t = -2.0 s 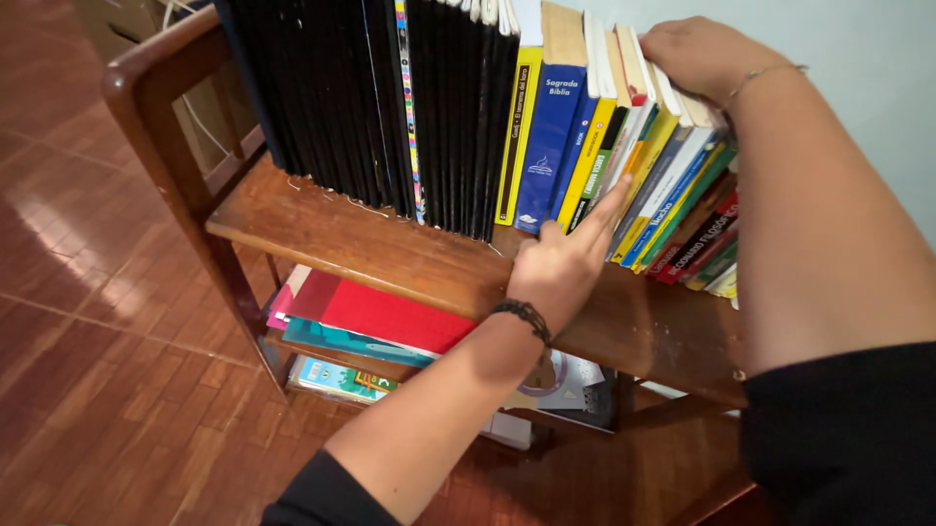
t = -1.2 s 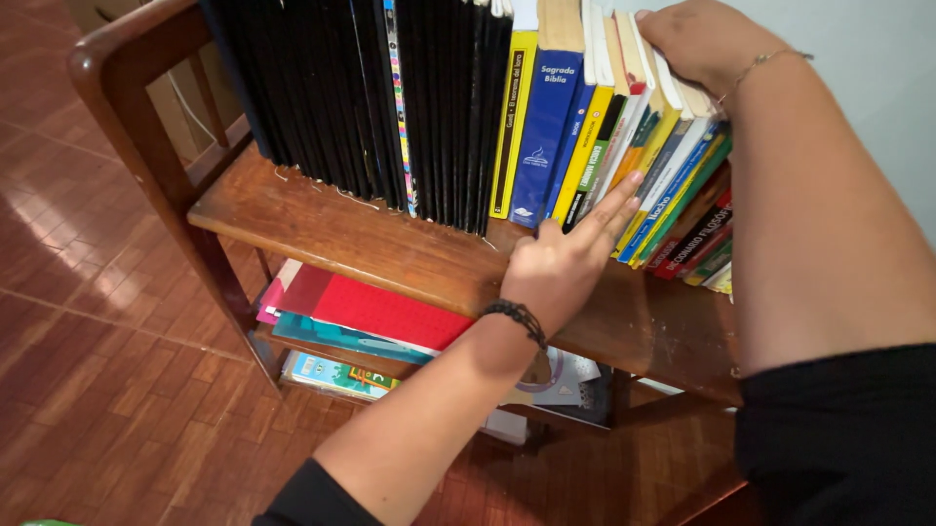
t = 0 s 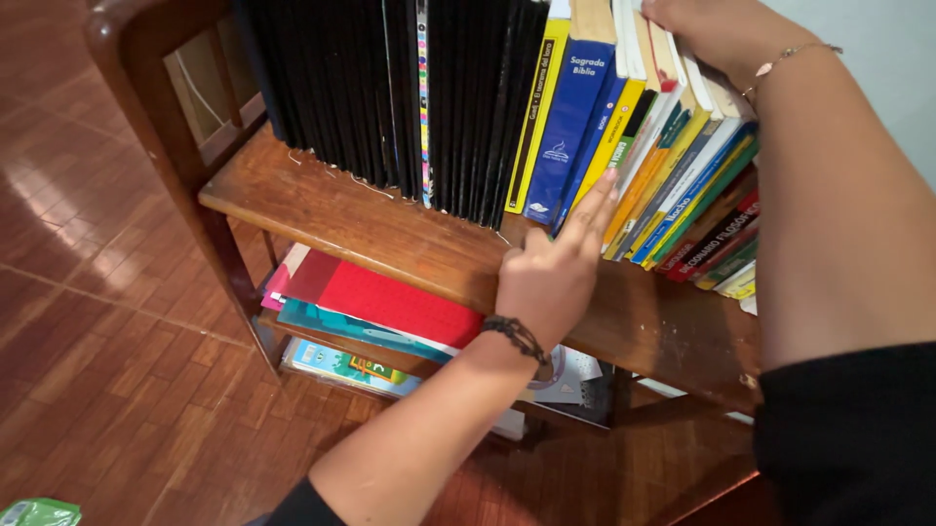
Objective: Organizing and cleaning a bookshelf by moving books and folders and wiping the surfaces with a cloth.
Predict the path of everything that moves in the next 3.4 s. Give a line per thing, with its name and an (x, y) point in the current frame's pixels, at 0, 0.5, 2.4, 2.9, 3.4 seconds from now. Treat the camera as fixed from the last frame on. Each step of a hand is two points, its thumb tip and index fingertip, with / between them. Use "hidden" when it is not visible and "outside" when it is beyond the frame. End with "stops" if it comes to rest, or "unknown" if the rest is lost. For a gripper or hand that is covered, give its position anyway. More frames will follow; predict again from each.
left hand: (565, 237)/(606, 181) (563, 243)/(607, 183) (531, 239)/(594, 189) (527, 246)/(592, 185) (530, 240)/(586, 181)
right hand: (646, 8)/(642, 35) (652, 6)/(648, 38) (670, 2)/(665, 13) unknown

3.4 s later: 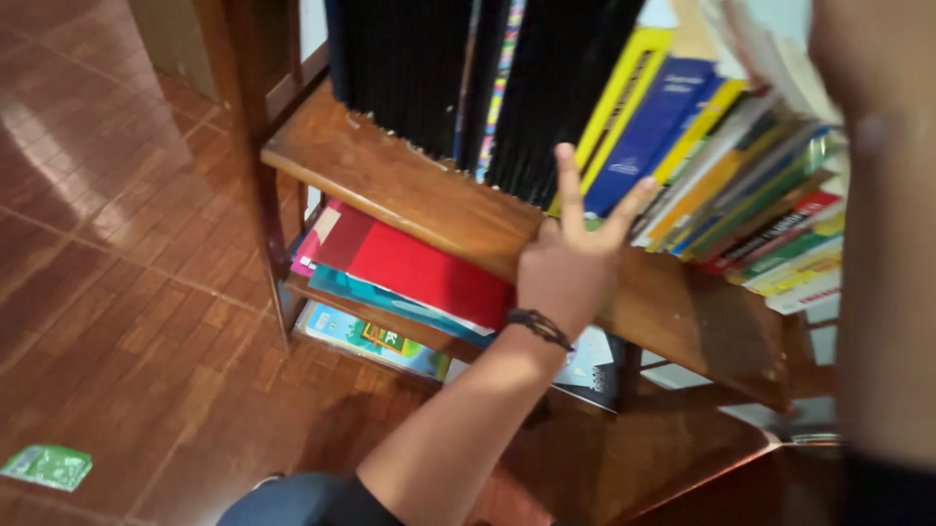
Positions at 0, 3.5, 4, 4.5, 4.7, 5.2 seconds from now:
green cloth: hidden (680, 291) (691, 293) (698, 295) (707, 302) (784, 262)
right hand: (895, 29)/(892, 17) (678, 304)/(704, 274) (688, 304)/(716, 275) (705, 303)/(731, 268) (701, 294)/(727, 270) (770, 289)/(814, 254)

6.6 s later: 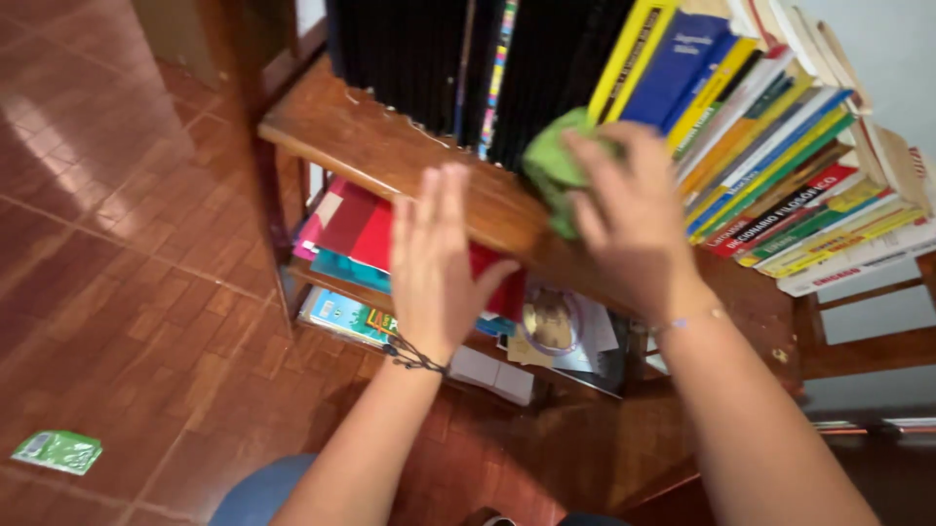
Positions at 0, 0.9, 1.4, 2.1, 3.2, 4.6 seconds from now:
green cloth: (556, 161) (331, 114) (292, 124) (438, 200) (416, 218) (402, 218)
left hand: (514, 264)/(465, 176) (410, 228)/(260, 173) (414, 231)/(283, 168) (355, 249)/(273, 164) (270, 216)/(361, 173) (257, 220)/(358, 172)
right hand: (587, 190)/(582, 137) (351, 142)/(335, 108) (332, 160)/(280, 131) (439, 245)/(421, 196) (411, 240)/(425, 211) (405, 237)/(407, 178)

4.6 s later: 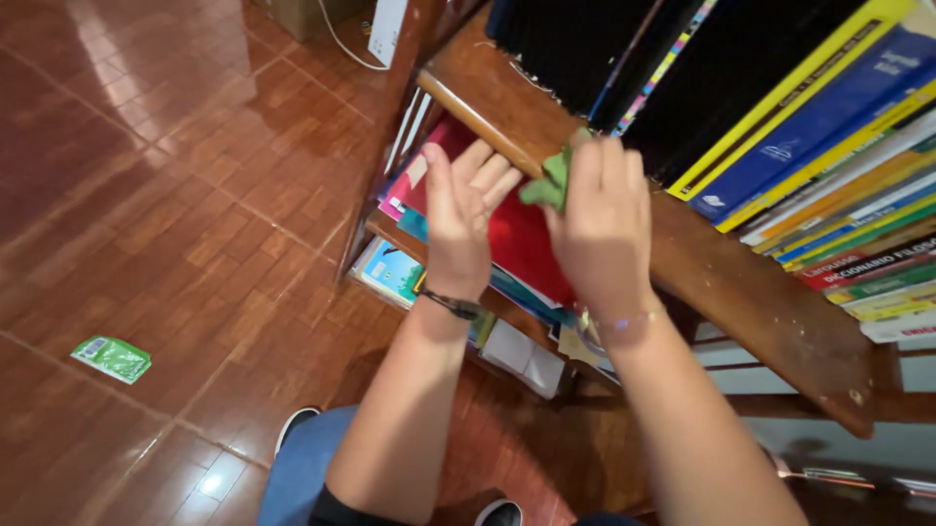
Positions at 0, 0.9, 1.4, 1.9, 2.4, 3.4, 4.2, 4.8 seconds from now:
green cloth: (551, 178) (784, 346) (771, 321) (658, 416) (632, 379) (635, 389) (578, 349) (574, 340)
pastel capybara notebook: (584, 339) (584, 339) (584, 339) (584, 339) (601, 324) (611, 328) (624, 324) (624, 324)
left hand: (425, 149)/(511, 124) (546, 166)/(562, 185) (623, 213)/(610, 253) (611, 350)/(604, 330) (581, 350)/(591, 332) (594, 312)/(587, 270) (545, 305)/(537, 256) (469, 266)/(495, 218)
right hand: (544, 198)/(574, 139) (749, 362)/(791, 344) (736, 346)/(773, 311) (674, 387)/(671, 392) (641, 348)/(662, 330) (651, 370)/(654, 350) (586, 325)/(589, 317) (571, 319)/(581, 295)

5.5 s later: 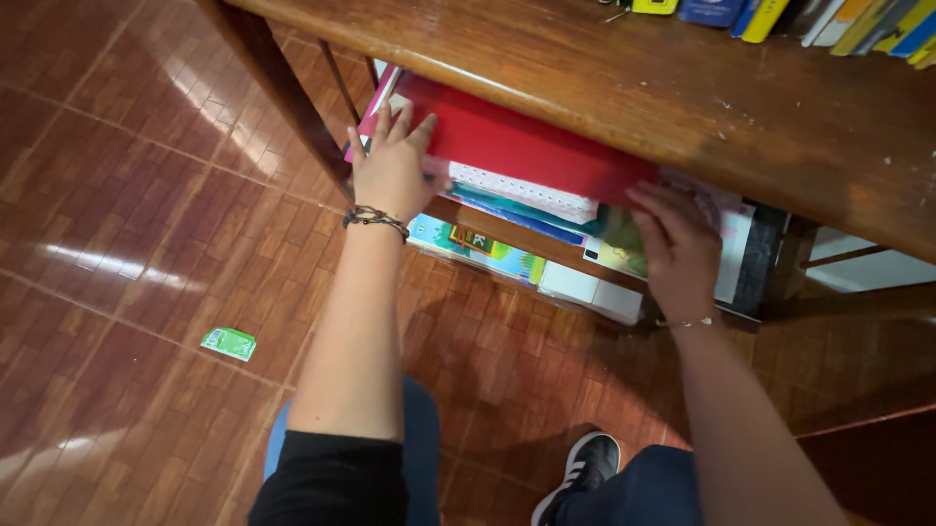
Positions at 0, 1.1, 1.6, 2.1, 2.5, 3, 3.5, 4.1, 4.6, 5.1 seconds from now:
green cloth: (624, 238) hidden hidden hidden (677, 514) outside outside (629, 432) (553, 314) (539, 304)
red and teal plastic folders: (505, 143) (498, 156) (482, 162) (436, 192) (640, 333) (654, 423) (572, 438) (484, 327) (463, 247) (457, 243)
left hand: (445, 187)/(433, 115) (450, 167)/(459, 191) (427, 169)/(436, 191) (468, 224)/(474, 262) (540, 353)/(532, 315) (533, 387)/(501, 390) (451, 362)/(453, 339) (419, 282)/(423, 266) (406, 264)/(403, 229) (414, 264)/(436, 251)
right hand: (638, 214)/(631, 193) (578, 251)/(581, 216) (554, 267)/(585, 254) (537, 259)/(527, 228) (666, 453)/(671, 435) (626, 486)/(623, 457) (729, 497)/(685, 475) (607, 390)/(604, 387) (554, 288)/(555, 276) (539, 270)/(548, 278)

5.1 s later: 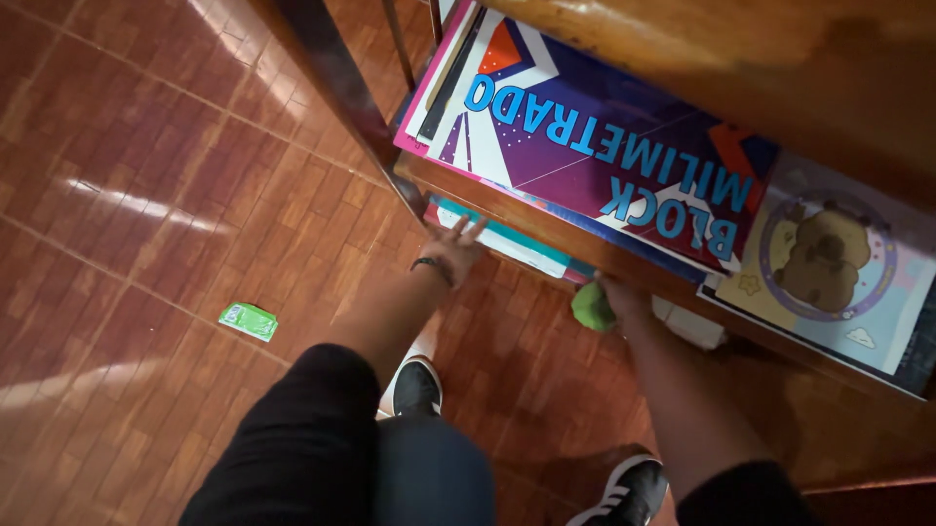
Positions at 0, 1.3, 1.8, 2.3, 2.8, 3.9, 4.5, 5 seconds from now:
green cloth: (592, 307) (592, 335) (611, 356) (693, 297) (693, 279) (690, 311) (709, 316) (801, 351)
red and teal plastic folders: (512, 243) (525, 243) (569, 310) stops
purple Block Milimetrado pad: (600, 146) (600, 146) (600, 146) (603, 140) (597, 148) (604, 149) (601, 149) (695, 193)
left hand: (457, 262)/(483, 245) (476, 243)/(489, 229) (548, 288)/(537, 276) (557, 213)/(562, 214) (562, 202)/(573, 210) (519, 157)/(537, 188) (509, 164)/(516, 183) (606, 223)/(614, 231)
right hand: (598, 269)/(605, 276) (606, 320)/(571, 272) (602, 312)/(597, 322) (683, 259)/(697, 222) (699, 224)/(688, 220) (692, 273)/(700, 247) (716, 269)/(722, 257) (829, 282)/(783, 263)

